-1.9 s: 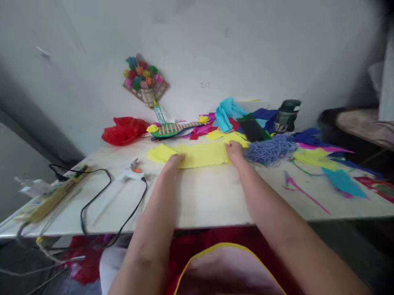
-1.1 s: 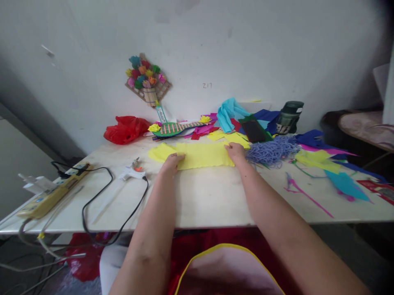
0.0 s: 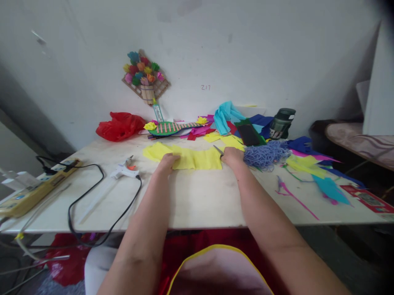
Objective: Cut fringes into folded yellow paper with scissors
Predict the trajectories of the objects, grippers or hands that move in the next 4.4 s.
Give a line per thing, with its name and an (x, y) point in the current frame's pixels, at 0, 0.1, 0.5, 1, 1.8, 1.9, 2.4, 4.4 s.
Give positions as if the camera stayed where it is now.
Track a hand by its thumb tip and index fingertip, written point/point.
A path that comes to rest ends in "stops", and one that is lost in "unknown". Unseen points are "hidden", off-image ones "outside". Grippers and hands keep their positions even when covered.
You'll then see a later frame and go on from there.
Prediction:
black-handled scissors: (222, 153) (222, 151) (233, 150) (230, 149) (228, 149) (231, 152) stops
right hand: (225, 156)/(226, 154) (226, 155)/(226, 152) (233, 153)/(235, 151) (226, 158)/(221, 156) (231, 148)/(230, 147) (235, 144)/(235, 143) (193, 159)/(189, 156) (185, 168)/(179, 168)

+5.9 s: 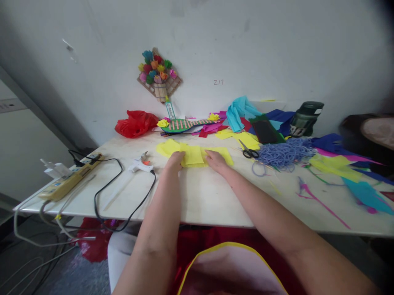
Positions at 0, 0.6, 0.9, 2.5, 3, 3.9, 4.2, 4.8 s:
long yellow paper strip: (204, 156) (204, 155) (204, 155) (207, 155) (208, 154) (215, 153) (215, 153) (208, 152)
left hand: (187, 154)/(186, 150) (185, 153)/(187, 152) (186, 155)/(185, 154) (185, 156)/(183, 153) (196, 154)/(186, 156) (197, 156)/(194, 154) (198, 155)/(194, 155) (198, 151)/(194, 153)
right hand: (206, 156)/(204, 151) (201, 163)/(200, 155) (202, 163)/(201, 156) (198, 164)/(197, 157) unknown

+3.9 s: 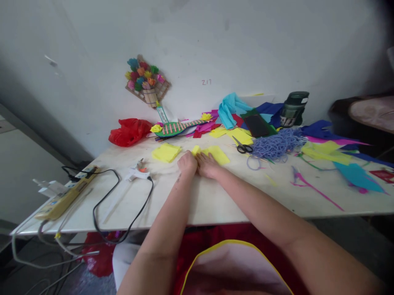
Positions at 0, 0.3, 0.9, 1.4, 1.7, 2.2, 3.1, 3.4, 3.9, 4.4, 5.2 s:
long yellow paper strip: (209, 152) (209, 153) (203, 153) (200, 153) (198, 151) (196, 150) (187, 148) (183, 147) stops
black-handled scissors: (242, 147) (242, 147) (242, 147) (242, 147) (242, 147) (241, 146) (225, 133) (209, 150) (210, 161) (196, 160) (195, 160)
left hand: (192, 157)/(189, 156) (194, 157)/(190, 157) (193, 153)/(190, 155) (192, 149)/(191, 149) (191, 148)/(190, 147) (189, 146)/(188, 146) (180, 145)/(178, 144) (176, 145)/(174, 144) (173, 145)/(171, 144) (175, 145)/(174, 145) (174, 146)/(174, 146)
right hand: (195, 164)/(195, 157) (195, 164)/(195, 157) (197, 163)/(202, 152) (202, 158)/(205, 150) (207, 151)/(208, 146) (240, 147)/(244, 145) (222, 137)/(224, 132) (207, 151)/(207, 155) (206, 161)/(208, 168) (195, 160)/(196, 167) (192, 161)/(194, 166)

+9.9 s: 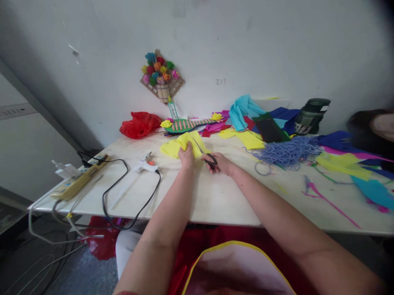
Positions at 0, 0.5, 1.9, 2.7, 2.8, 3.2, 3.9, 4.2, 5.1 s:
left hand: (189, 141)/(189, 142) (189, 141)/(189, 141) (188, 142)/(187, 142) (195, 142)/(194, 142) (195, 142)/(194, 142) (195, 141)/(194, 140) (193, 141)/(193, 141) (196, 141)/(195, 141) (197, 141)/(196, 141)
right hand: (203, 156)/(202, 161) (202, 156)/(204, 161) (200, 160)/(205, 151) (203, 154)/(206, 160) (203, 154)/(206, 160) (203, 154)/(206, 161) (201, 156)/(204, 160) (204, 154)/(203, 153) (204, 153)/(206, 158)

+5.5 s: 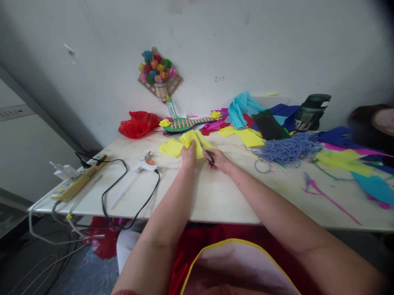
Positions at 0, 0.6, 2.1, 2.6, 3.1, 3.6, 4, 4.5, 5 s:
left hand: (195, 140)/(194, 140) (195, 140)/(195, 142) (198, 140)/(198, 141) (197, 139)/(197, 140) (197, 140)/(197, 140) (200, 140)/(200, 141) (200, 141)/(199, 140) (198, 141)/(198, 140) (201, 141)/(203, 143)
right hand: (202, 154)/(205, 157) (203, 152)/(205, 157) (204, 150)/(207, 155) (204, 149)/(205, 154) (206, 149)/(205, 153) (203, 149)/(204, 152) (202, 149)/(204, 153) (202, 150)/(202, 151) (207, 146)/(207, 153)

